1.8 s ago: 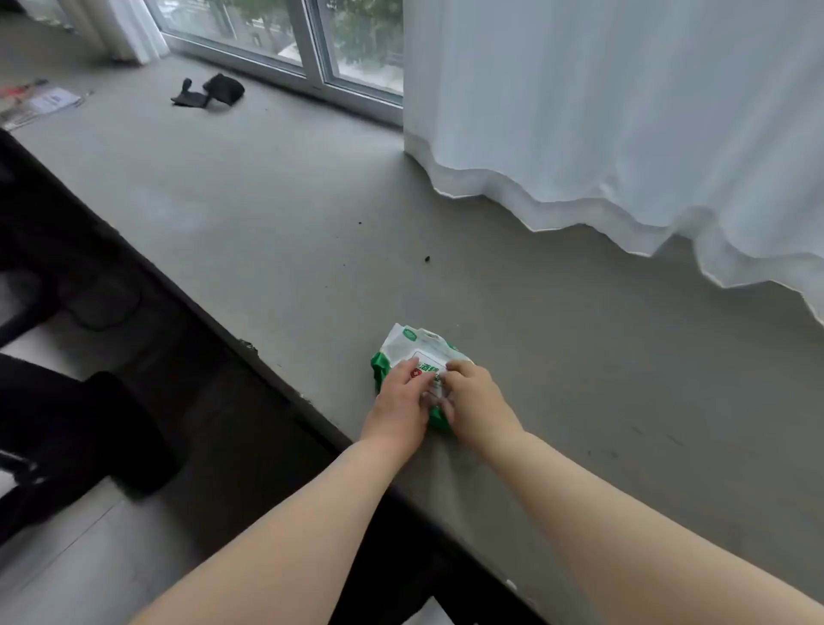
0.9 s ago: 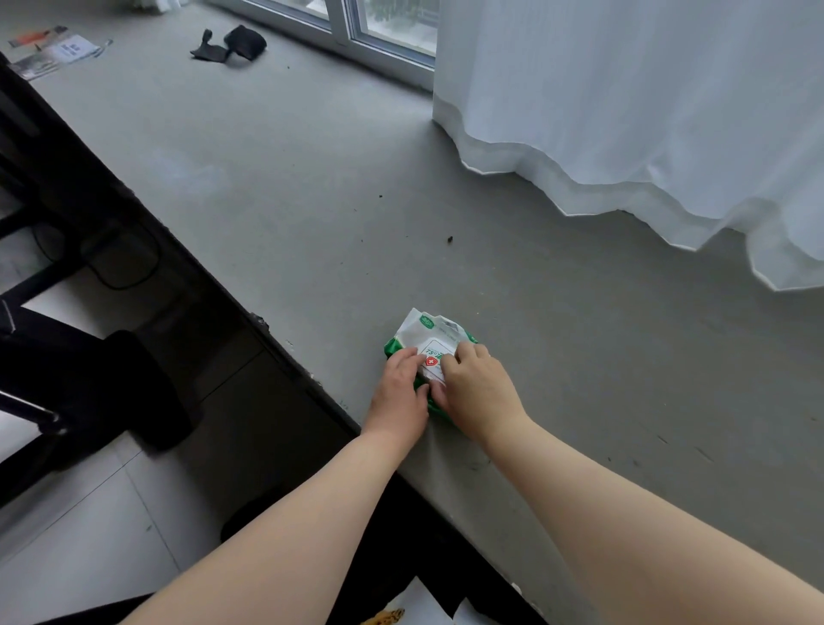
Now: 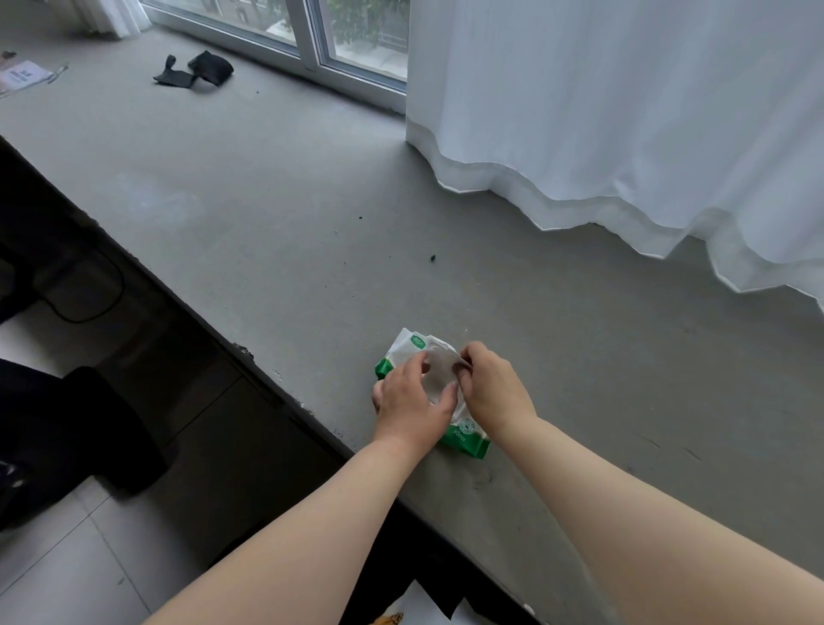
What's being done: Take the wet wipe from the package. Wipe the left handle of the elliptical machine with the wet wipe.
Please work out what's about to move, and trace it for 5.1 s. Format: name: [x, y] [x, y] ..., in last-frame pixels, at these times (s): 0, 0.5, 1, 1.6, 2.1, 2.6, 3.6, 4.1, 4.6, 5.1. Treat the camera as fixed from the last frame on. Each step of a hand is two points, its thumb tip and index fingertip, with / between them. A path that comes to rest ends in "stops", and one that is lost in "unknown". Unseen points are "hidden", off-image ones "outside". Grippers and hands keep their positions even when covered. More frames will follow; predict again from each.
white wet wipe: [440, 370] [410, 375] [402, 390] [380, 399] [197, 493] outside hidden hidden hidden hidden
left hand: [450, 379]/[429, 350] [366, 369]/[366, 361] [372, 386]/[378, 371] [347, 382]/[363, 405] [97, 476]/[173, 463] outside unknown
right hand: [463, 363]/[462, 365] [450, 378]/[447, 363] [440, 421]/[448, 414] [407, 410]/[391, 404] [212, 434]/[238, 400] unknown

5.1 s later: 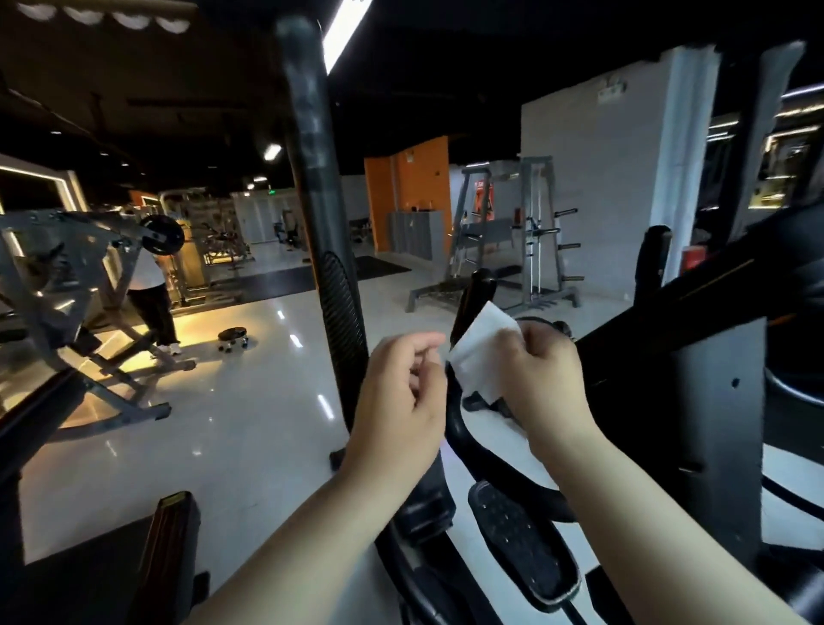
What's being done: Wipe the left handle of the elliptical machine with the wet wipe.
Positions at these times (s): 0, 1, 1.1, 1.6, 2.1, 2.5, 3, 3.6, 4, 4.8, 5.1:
white wet wipe: [484, 350] [496, 280] [493, 291] [481, 336] [486, 313] [470, 352] [511, 333] [465, 392] [464, 396] [467, 423] [467, 431]
left hand: [434, 355]/[445, 337] [467, 303]/[467, 273] [467, 305]/[466, 272] [458, 336]/[454, 304] [454, 342]/[452, 314] [450, 351]/[447, 321] [450, 365]/[446, 340] [445, 383]/[438, 356] [443, 389]/[440, 362] [446, 409]/[433, 373] [450, 419]/[432, 380]
right hand: [515, 339]/[508, 362] [489, 309]/[487, 281] [480, 321]/[490, 291] [469, 362]/[466, 334] [484, 340]/[488, 310] [481, 384]/[480, 344] [503, 352]/[511, 333] [460, 417]/[452, 419] [458, 419]/[455, 398] [480, 457]/[466, 437] [480, 459]/[470, 429]

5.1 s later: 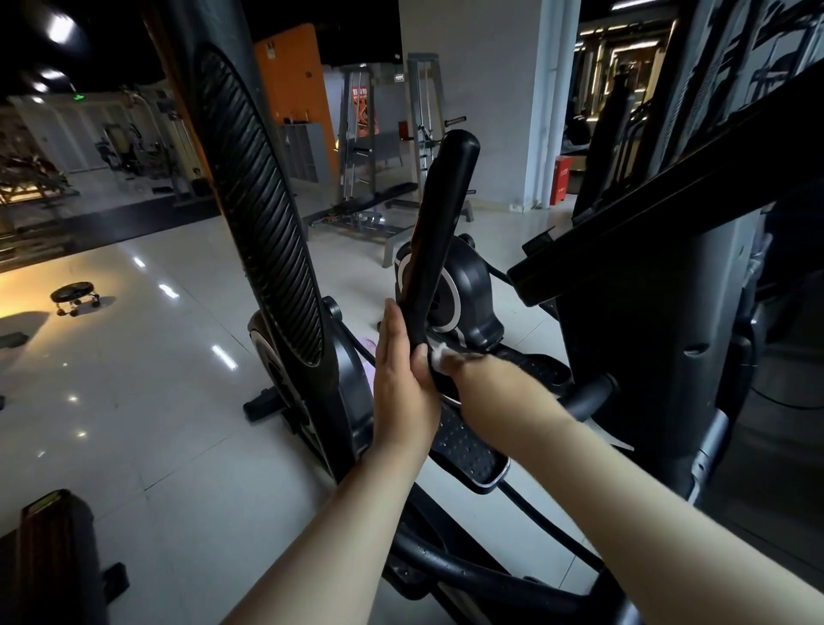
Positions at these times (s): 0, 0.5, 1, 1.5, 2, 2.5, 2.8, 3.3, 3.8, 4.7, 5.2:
white wet wipe: [439, 356] [451, 359] [476, 371] [467, 371] [494, 381] [497, 386] [530, 389] [526, 397] [542, 392] [542, 391] [527, 389]
left hand: [416, 346]/[387, 302] [437, 359]/[405, 313] [444, 373]/[444, 348] [453, 383]/[459, 354] [456, 376]/[459, 357] [473, 389]/[476, 364] [478, 387]/[480, 365] [505, 398]/[505, 379] [504, 398]/[509, 377] [510, 396]/[512, 380] [502, 397]/[502, 372]
right hand: [461, 385]/[440, 353] [475, 395]/[446, 353] [513, 395]/[478, 366] [498, 406]/[462, 357] [541, 414]/[504, 378] [547, 419]/[500, 369] [579, 418]/[541, 367] [583, 429]/[537, 385] [609, 439]/[558, 387] [598, 420]/[555, 383] [569, 425]/[535, 389]

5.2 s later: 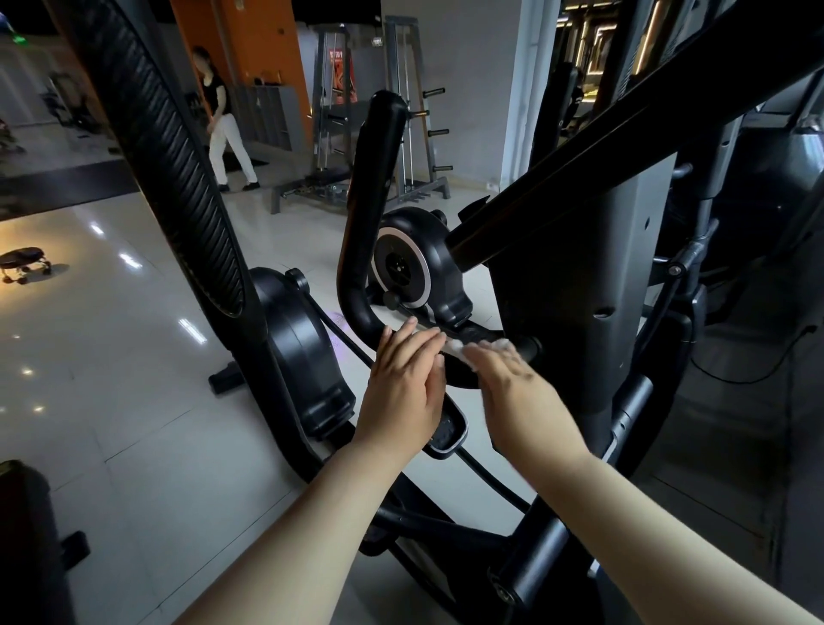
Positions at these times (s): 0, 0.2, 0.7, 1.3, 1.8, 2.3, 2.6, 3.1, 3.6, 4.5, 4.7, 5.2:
white wet wipe: [458, 349] [468, 343] [493, 377] [460, 361] [384, 328] [386, 326] [345, 289] [355, 241] [360, 232] [359, 196] [366, 199] [350, 294]
left hand: [433, 356]/[438, 334] [428, 356]/[431, 331] [480, 376]/[490, 330] [428, 373]/[456, 356] [354, 358]/[374, 313] [375, 371]/[386, 324] [333, 321]/[330, 283] [341, 276]/[334, 235] [348, 259]/[342, 216] [344, 234]/[349, 194] [346, 235]/[338, 187] [345, 337]/[333, 292]
right hand: [494, 382]/[465, 349] [497, 366]/[476, 340] [506, 406]/[492, 354] [498, 375]/[483, 335] [474, 368]/[459, 344] [436, 364]/[428, 346] [424, 342]/[418, 324] [414, 342]/[410, 334] [406, 299]/[397, 280] [402, 209]/[383, 149] [389, 231]/[393, 167] [383, 320]/[365, 310]

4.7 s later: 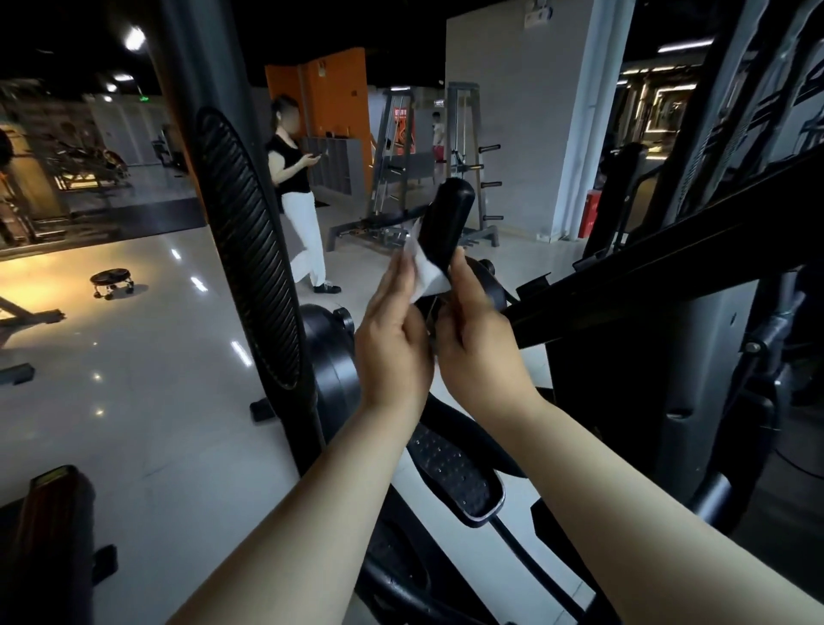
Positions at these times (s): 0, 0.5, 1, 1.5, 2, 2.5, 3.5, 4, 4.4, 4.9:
white wet wipe: [425, 271] [399, 358] [417, 389] [450, 407] [478, 423] [506, 441] [528, 433] [533, 425] [531, 451] [535, 461]
left hand: [402, 304]/[399, 258] [390, 401]/[382, 354] [421, 434]/[431, 393] [457, 437]/[471, 410] [466, 440]/[476, 414] [509, 455]/[503, 420] [514, 437]/[516, 425] [515, 444]/[519, 417] [515, 453]/[524, 426] [507, 450]/[512, 425]
right hand: [446, 306]/[455, 244] [431, 391]/[413, 379] [462, 419]/[451, 404] [494, 417]/[478, 411] [513, 437]/[480, 388] [525, 434]/[518, 443] [561, 450]/[538, 418] [523, 461]/[515, 432] [541, 462]/[535, 438] [540, 463]/[532, 437]

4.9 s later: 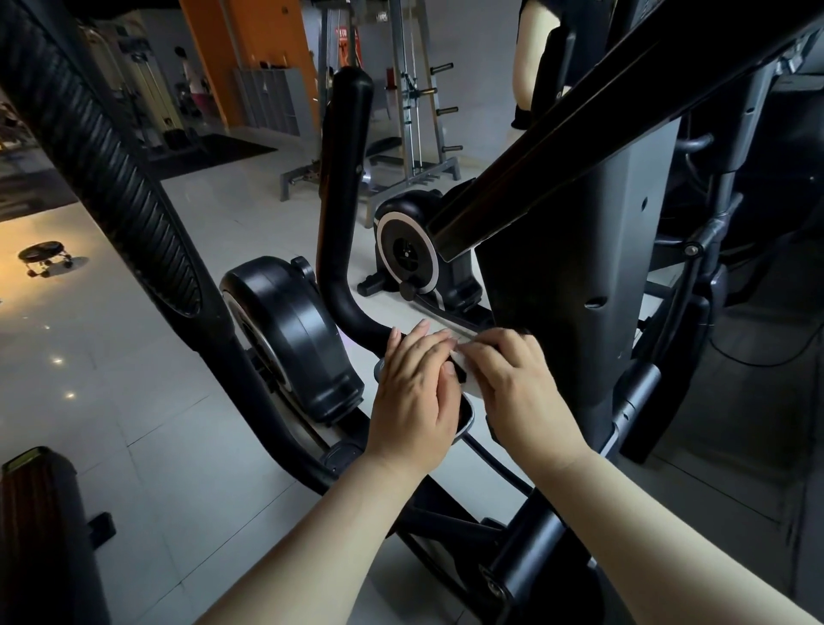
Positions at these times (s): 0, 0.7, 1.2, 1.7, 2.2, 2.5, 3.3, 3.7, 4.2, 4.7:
white wet wipe: [469, 367] [479, 360] [460, 374] [481, 364] [493, 349] [473, 354] [459, 340] [414, 329] [393, 328] [374, 316]
left hand: [441, 359]/[448, 338] [430, 359]/[440, 335] [431, 361]/[439, 336] [428, 361]/[440, 337] [427, 360]/[439, 333] [455, 355]/[451, 316] [451, 365]/[459, 354] [400, 355]/[411, 338] [386, 365]/[398, 348] [368, 339]/[376, 320]
right hand: [473, 367]/[466, 346] [484, 363]/[477, 342] [455, 376]/[444, 354] [479, 365]/[469, 343] [493, 348]/[489, 333] [486, 336]/[474, 326] [507, 362]/[481, 337] [467, 357]/[442, 336] [452, 349]/[430, 341] [452, 347]/[429, 337]

